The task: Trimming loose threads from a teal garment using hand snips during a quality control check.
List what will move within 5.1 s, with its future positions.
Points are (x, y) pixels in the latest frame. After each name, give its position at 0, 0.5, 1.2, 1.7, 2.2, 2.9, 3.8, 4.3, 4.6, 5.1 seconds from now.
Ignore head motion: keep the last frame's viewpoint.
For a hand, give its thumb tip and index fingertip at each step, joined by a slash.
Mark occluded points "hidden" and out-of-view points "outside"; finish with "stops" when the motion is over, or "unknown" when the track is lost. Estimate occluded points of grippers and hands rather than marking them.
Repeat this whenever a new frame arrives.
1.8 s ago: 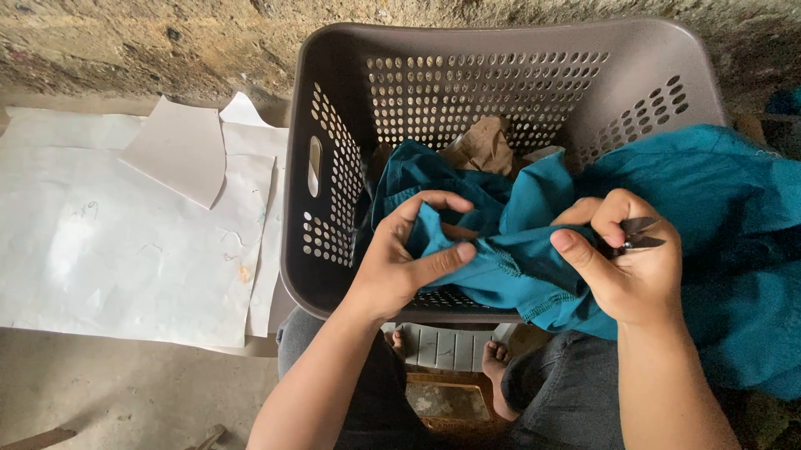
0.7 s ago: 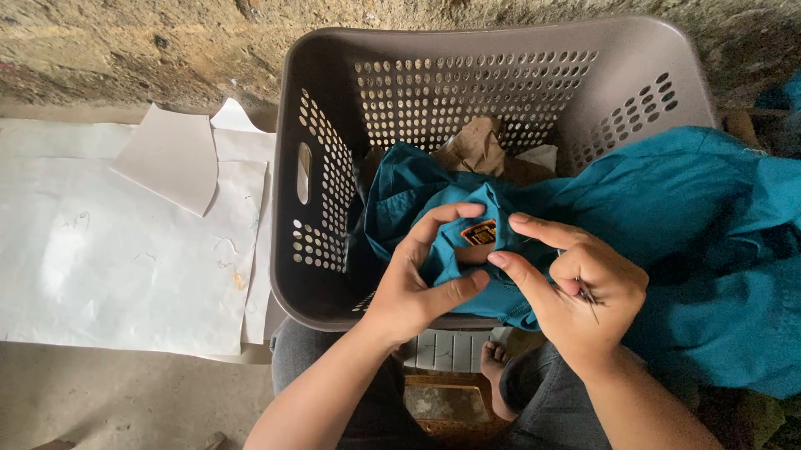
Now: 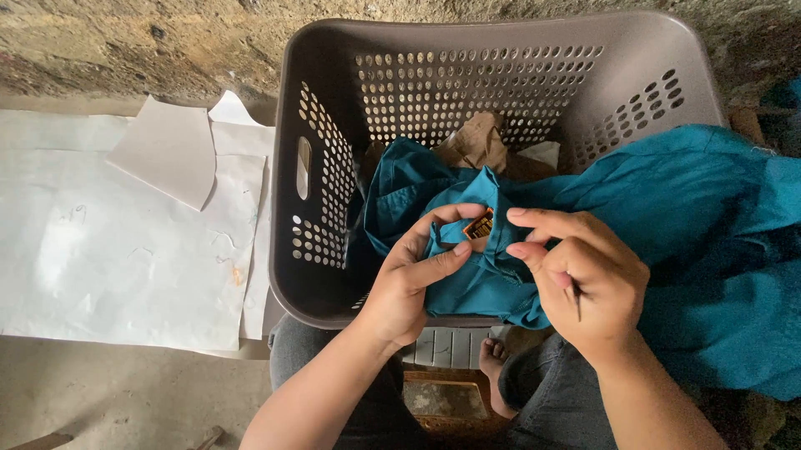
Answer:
teal shirt: (595, 210) (591, 209) (582, 211) (582, 211) (582, 211) (570, 232) (584, 227) (564, 219) (573, 207) (568, 210)
black thread snips: (574, 296) (530, 317) (542, 267) (504, 270) (501, 268) (644, 229) (623, 230) (631, 285) (574, 338) (526, 321)
left hand: (467, 247)/(476, 213) (476, 259)/(495, 236) (480, 251)/(481, 253) (483, 259)/(483, 257) (483, 258)/(482, 256) (472, 253)/(468, 255) (487, 278)/(486, 286) (478, 283)/(434, 303) (475, 274)/(438, 301) (472, 245)/(422, 287)
right hand: (524, 235)/(571, 286) (539, 254)/(544, 282) (532, 278)/(525, 254) (514, 279)/(490, 259) (511, 272)/(497, 260) (593, 198)/(619, 235) (566, 211)/(614, 239) (565, 228)/(616, 283) (494, 271)/(555, 314) (517, 261)/(520, 289)

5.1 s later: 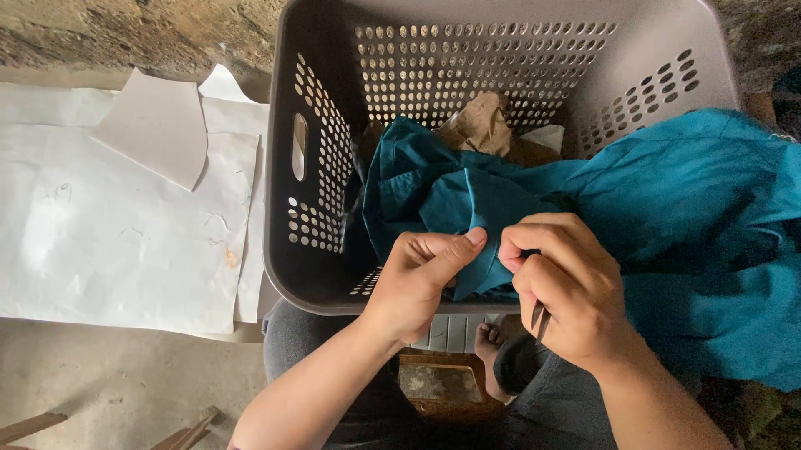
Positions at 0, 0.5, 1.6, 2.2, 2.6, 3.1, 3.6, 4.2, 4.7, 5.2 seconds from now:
teal shirt: (588, 200) (568, 200) (545, 205) (549, 205) stops
black thread snips: (541, 319) (592, 278) (516, 295) (514, 290) (510, 291) (512, 295) (510, 292) (509, 291) (507, 291) (509, 300)
left hand: (481, 235)/(427, 279) (462, 222)/(416, 268) (498, 264)/(434, 288) (497, 262)/(432, 288) (501, 262)/(437, 289) stops
right hand: (533, 255)/(534, 284) (569, 309)/(579, 267) (510, 299)/(506, 272) (513, 294)/(512, 268) (504, 290)/(507, 275) (507, 290)/(512, 279) (506, 292)/(509, 273) (505, 291)/(507, 275) (502, 290)/(508, 276) (503, 295)/(508, 290)

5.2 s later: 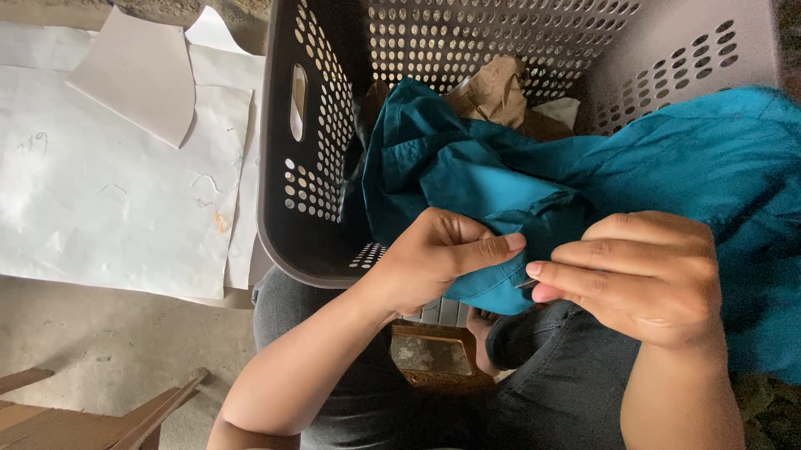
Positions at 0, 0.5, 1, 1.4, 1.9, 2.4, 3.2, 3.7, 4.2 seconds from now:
teal shirt: (588, 181) (625, 184) (658, 208) (687, 214) (681, 211) (711, 203) (645, 204) (639, 193) (653, 190)
black thread snips: (531, 284) (563, 240) (729, 206) outside outside (595, 250) outside hidden hidden
left hand: (524, 243)/(455, 267) (509, 222)/(469, 259) (501, 248)/(455, 260) (475, 204)/(433, 231) (470, 198)/(431, 228) (505, 220)/(457, 248) (480, 251)/(481, 247) (443, 213)/(450, 203) (494, 235)/(502, 219)
right hand: (524, 277)/(530, 273) (518, 237)/(544, 228) outside outside (719, 142)/(770, 154) (546, 244)/(547, 179) outside outside (488, 249)/(497, 230)

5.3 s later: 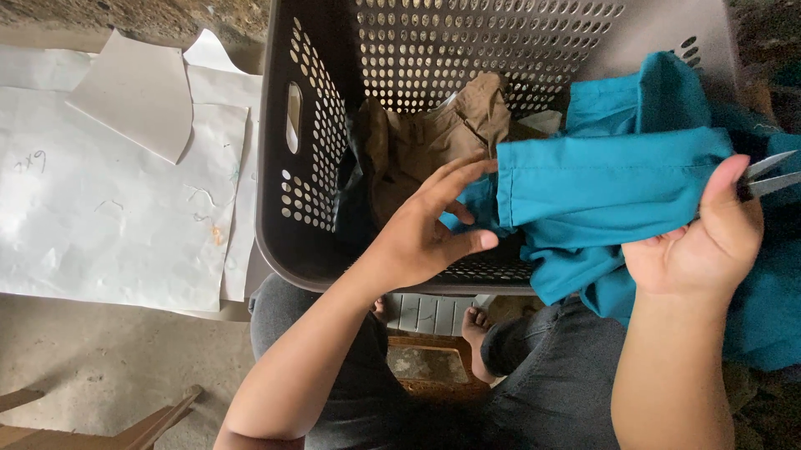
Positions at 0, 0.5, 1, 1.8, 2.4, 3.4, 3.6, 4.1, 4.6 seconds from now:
teal shirt: (632, 200) (632, 194) (608, 185) (595, 207) (588, 193) (605, 207) (609, 207) (600, 208) (602, 189)
black thread snips: (763, 179) (753, 173) (668, 223) (637, 190) (735, 216) (791, 199) (788, 196) (732, 318) (680, 157)
left hand: (495, 237)/(498, 165) (488, 228)/(449, 245) (484, 215)/(446, 240) (479, 218)/(495, 214) (312, 152)/(286, 97) (307, 139)/(283, 129) (297, 138)/(277, 137) (283, 124)/(266, 135) (419, 158)/(329, 117)
right hand: (736, 165)/(726, 104) (719, 145)/(713, 178) (630, 171)/(625, 185) (604, 164)/(595, 173) (678, 185)/(691, 190) (721, 174)/(739, 156) (707, 172)/(736, 159) (645, 343)/(713, 269) (639, 142)/(616, 137)

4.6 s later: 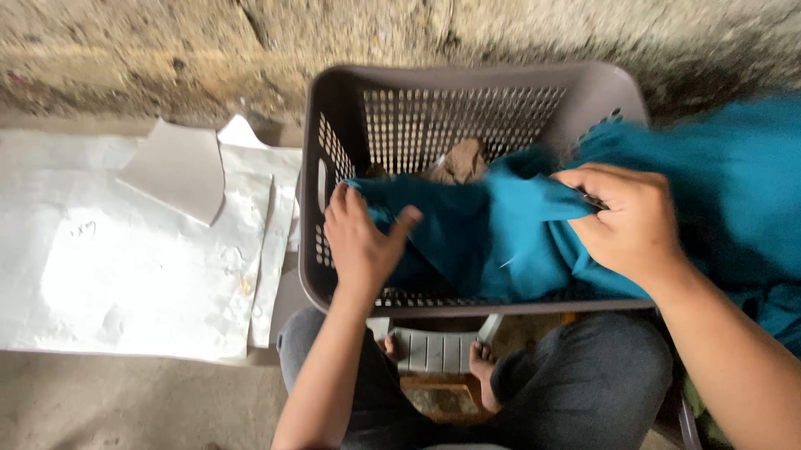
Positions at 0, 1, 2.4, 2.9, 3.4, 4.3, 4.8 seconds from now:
teal shirt: (544, 225) (436, 156) (474, 215) (479, 201) (482, 215) (484, 167) (501, 176)
black thread snips: (593, 201) (612, 139) (624, 178) (699, 144) (676, 152) hidden hidden
left hand: (417, 212)/(353, 187) (348, 78)/(333, 31) (384, 199)/(401, 197) (243, 236)/(247, 184) (262, 189)/(250, 168) (185, 157)/(189, 150) (207, 188)/(212, 211)
right hand: (566, 192)/(551, 190) (575, 133)/(580, 136) (582, 169)/(585, 150) (631, 168)/(663, 136) (632, 221)/(643, 166) (769, 27)/(791, 9) unknown

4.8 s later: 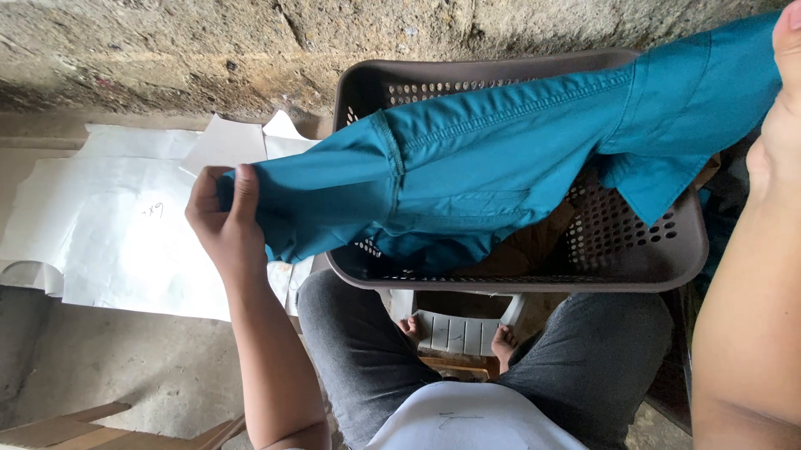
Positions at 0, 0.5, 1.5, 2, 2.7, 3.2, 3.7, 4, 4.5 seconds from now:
teal shirt: (488, 156) (493, 189) (508, 247) (531, 244) (521, 240) (503, 237) (507, 236) (510, 235) (527, 242)
black thread snips: hidden hidden (719, 335) (721, 346) (725, 360) (529, 351) (545, 369) (550, 368) (604, 371)
left hand: (243, 164)/(247, 183) (337, 246)/(335, 241) (436, 299)/(420, 304) (490, 309)/(488, 303) (503, 285)/(490, 327) (507, 321)/(500, 352) (443, 280)/(445, 292) (462, 297)/(470, 324) (493, 307)/(494, 267)

